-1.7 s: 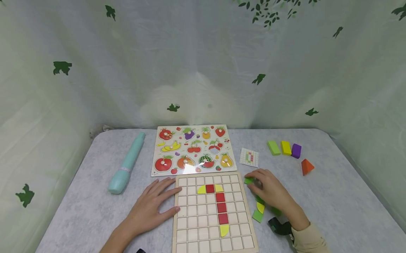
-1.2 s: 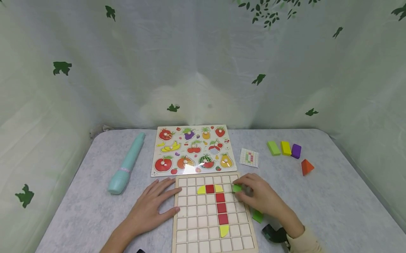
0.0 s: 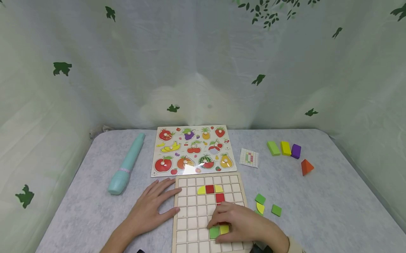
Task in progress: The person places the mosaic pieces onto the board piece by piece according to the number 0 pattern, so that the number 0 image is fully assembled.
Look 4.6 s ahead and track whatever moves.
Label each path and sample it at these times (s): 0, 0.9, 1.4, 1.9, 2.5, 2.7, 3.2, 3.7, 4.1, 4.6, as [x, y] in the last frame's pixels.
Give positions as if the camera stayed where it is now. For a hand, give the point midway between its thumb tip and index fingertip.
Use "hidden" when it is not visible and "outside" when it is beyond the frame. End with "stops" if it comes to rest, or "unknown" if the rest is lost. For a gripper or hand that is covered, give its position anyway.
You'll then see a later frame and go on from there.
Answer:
yellow quarter-circle mosaic tile: [260, 208] [260, 208] [264, 210] [265, 210] [245, 210] [236, 212] [215, 222] [205, 230] [202, 231] [204, 233]
right hand: [204, 235] [236, 213] [252, 212] [255, 213] [236, 213] [227, 215] [207, 224] [196, 231] [195, 231] [195, 237]

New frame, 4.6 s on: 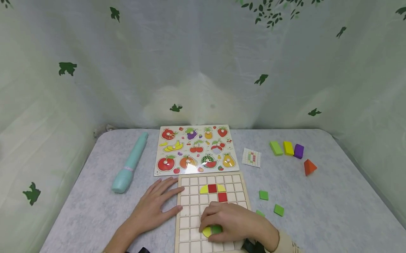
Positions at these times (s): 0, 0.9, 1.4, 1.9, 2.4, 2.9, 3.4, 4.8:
green square mosaic tile: [264, 195] [264, 195] [264, 195] [261, 192] [247, 187] [226, 189] [209, 198] [204, 198]
right hand: [197, 236] [234, 195] [252, 192] [254, 193] [239, 189] [218, 191] [203, 202] [219, 197]

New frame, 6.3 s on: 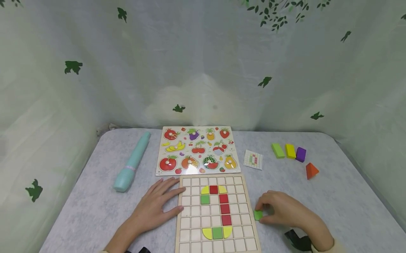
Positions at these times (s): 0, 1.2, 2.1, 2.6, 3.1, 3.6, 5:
green square mosaic tile: [258, 215] [225, 203] [207, 211] stops
green square mosaic tile: [280, 212] [280, 212] [280, 212] [280, 212] [280, 212] hidden [271, 202]
right hand: [251, 218] [218, 205] [201, 214] [200, 214] [213, 208] [238, 199] [262, 197]

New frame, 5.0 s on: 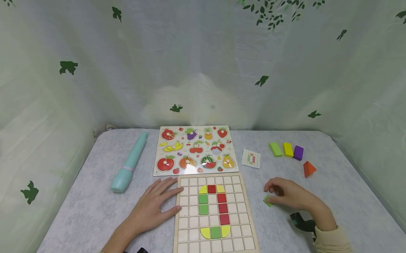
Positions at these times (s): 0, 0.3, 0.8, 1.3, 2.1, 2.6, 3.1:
green square mosaic tile: [268, 201] [263, 198] [264, 196] [255, 194] [234, 199] [218, 210] hidden
right hand: [260, 196] [256, 195] [256, 197] [248, 196] [225, 201] [211, 212] unknown

